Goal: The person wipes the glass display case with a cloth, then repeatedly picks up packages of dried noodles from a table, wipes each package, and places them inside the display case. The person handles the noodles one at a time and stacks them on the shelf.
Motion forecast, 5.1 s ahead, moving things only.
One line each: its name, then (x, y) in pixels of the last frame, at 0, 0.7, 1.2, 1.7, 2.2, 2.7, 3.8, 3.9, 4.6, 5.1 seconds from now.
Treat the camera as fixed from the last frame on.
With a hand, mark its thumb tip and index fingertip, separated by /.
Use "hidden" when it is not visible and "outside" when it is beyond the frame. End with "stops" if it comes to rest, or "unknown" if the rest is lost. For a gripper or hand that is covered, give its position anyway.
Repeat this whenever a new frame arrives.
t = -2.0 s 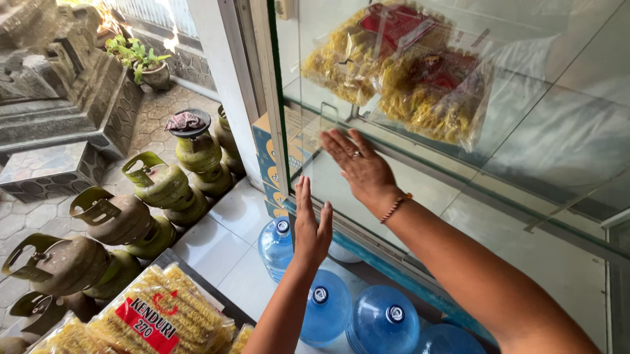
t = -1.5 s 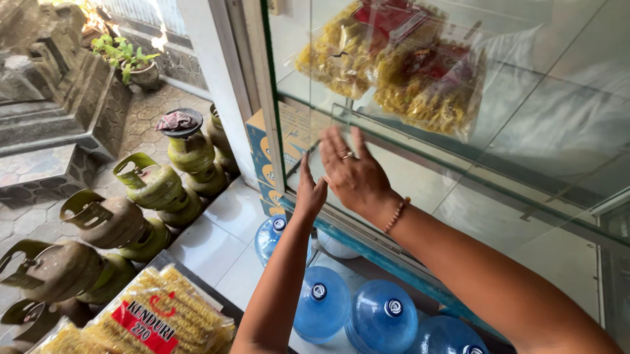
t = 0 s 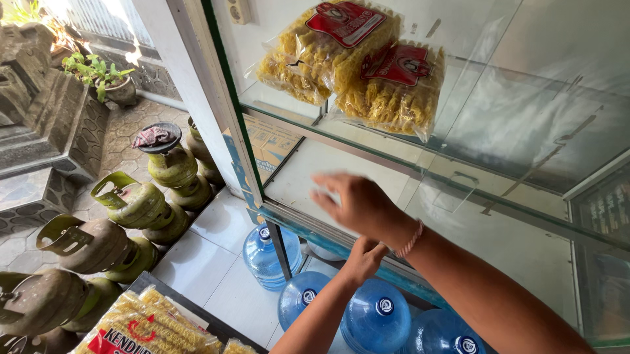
red-label dried noodle pack: (333, 39) (332, 32) (315, 71) (311, 195) (371, 319) outside outside outside outside outside
left hand: (391, 244)/(399, 238) (326, 222)/(325, 195) (262, 180)/(289, 162) (226, 226)/(280, 199) outside/(327, 298) outside outside outside outside (333, 315)/(299, 274)
right hand: (313, 195)/(314, 176) (324, 65)/(298, 68) (309, 124)/(284, 125) (359, 299)/(329, 291) (473, 343)/(423, 319) outside (132, 349)/(134, 332) (136, 349)/(139, 324) (184, 288)/(188, 249) (354, 131)/(359, 114)

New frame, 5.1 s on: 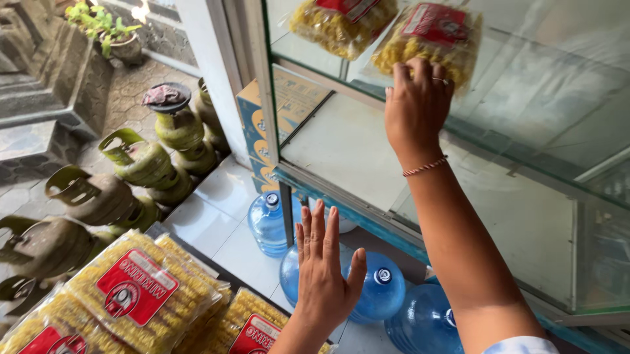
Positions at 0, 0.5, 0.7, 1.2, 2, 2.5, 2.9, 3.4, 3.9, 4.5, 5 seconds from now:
red-label dried noodle pack: (431, 41) (417, 55) (417, 55) (393, 107) (367, 285) outside outside outside outside (297, 347) (297, 347)
left hand: (359, 251)/(331, 210) (357, 182)/(329, 141) (353, 179)/(325, 142) (291, 177)/(303, 157) (361, 319)/(317, 266) outside outside outside outside (284, 352)/(254, 329) (332, 224)/(311, 186)
right hand: (388, 87)/(395, 69) (366, 118)/(368, 117) (397, 124)/(363, 138) (391, 172)/(363, 191) (412, 281)/(385, 265) (347, 321)/(326, 298) (282, 334)/(262, 313) (286, 342)/(264, 327) (276, 344)/(271, 314) (314, 269)/(303, 252) (356, 82)/(362, 60)

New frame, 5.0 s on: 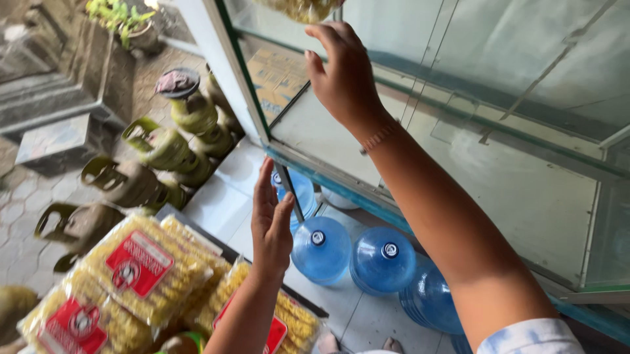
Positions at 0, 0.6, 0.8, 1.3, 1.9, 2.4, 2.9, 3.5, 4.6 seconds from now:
red-label dried noodle pack: (300, 8) (300, 0) outside outside (327, 137) (361, 271) (362, 325) outside (36, 336)
left hand: (290, 198)/(271, 163) (292, 176)/(283, 147) (293, 165)/(287, 140) (296, 167)/(295, 142) (245, 159)/(295, 138) (346, 314)/(325, 257) outside/(327, 321) outside outside
right hand: (307, 54)/(309, 29) (319, 20)/(316, 14) (318, 21)/(318, 14) (314, 21)/(316, 19) (396, 226)/(400, 193) (426, 294)/(401, 253) (404, 320)/(382, 296) outside/(332, 320) (41, 329)/(60, 301)

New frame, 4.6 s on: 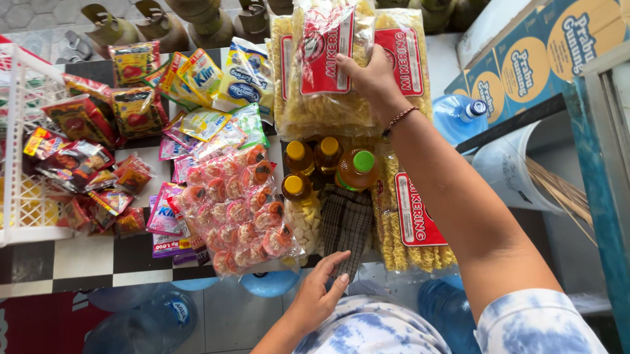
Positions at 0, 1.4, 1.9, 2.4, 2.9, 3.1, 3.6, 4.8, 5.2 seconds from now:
red-label dried noodle pack: (330, 59) (388, 63) (388, 63) hidden hidden hidden hidden hidden hidden
checkered cloth: (345, 231) (512, 283) outside outside outside outside outside outside outside
left hand: (347, 279)/(346, 255) outside outside outside outside outside outside outside outside
right hand: (338, 57)/(356, 48) outside/(566, 333) outside outside outside outside outside outside outside

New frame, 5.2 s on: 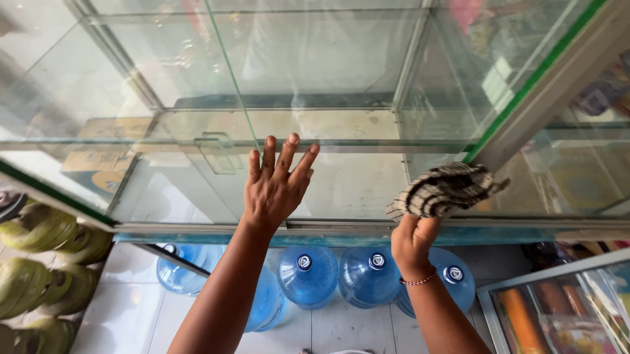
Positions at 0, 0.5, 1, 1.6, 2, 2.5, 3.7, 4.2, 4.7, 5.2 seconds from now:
checkered cloth: (445, 192) (454, 185) (364, 178) (294, 187) (322, 210) (345, 219) (356, 134) (251, 105) (363, 91) (419, 96)
left hand: (306, 169)/(314, 147) (293, 184)/(284, 156) (295, 223)/(270, 196) (259, 283)/(233, 258) (265, 274)/(241, 249) (275, 271)/(255, 244) (275, 265)/(254, 240) (270, 263)/(250, 242) (224, 251)/(199, 230) (306, 227)/(295, 198)
right hand: (417, 205)/(422, 188) (432, 202)/(443, 184) (359, 202)/(353, 188) (305, 199)/(288, 193) (350, 231)/(332, 219) (359, 241)/(351, 234) (398, 128)/(364, 106) (281, 113)/(248, 113) (380, 119)/(356, 106) (412, 124)/(405, 117)

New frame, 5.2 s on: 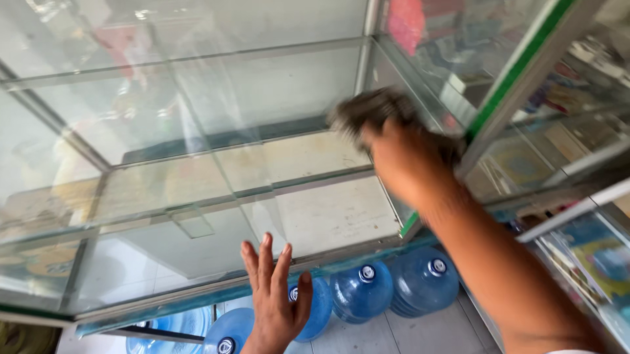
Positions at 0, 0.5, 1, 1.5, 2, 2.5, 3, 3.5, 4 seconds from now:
checkered cloth: (384, 118) (495, 108) (508, 162) (444, 229) (451, 232) (357, 219) (336, 218) (357, 201) (316, 198)
sliding glass door: (128, 187) (128, 187) (128, 187) (117, 215) (145, 210) (187, 219) (187, 219) (252, 190) (250, 175)
left hand: (304, 273)/(288, 246) (331, 228)/(313, 206) (346, 238)/(320, 216) (324, 222)/(295, 208) (358, 225)/(318, 206) (330, 257)/(294, 241) (327, 273)/(295, 257) (288, 240)/(265, 229) (248, 227)/(239, 214)
right hand: (384, 146)/(374, 139) (493, 151)/(501, 126) (494, 208)/(491, 193) (448, 237)/(443, 227) (457, 236)/(459, 228) (365, 220)/(359, 203) (341, 215)/(342, 206) (344, 236)/(341, 228) (301, 219)/(271, 230)

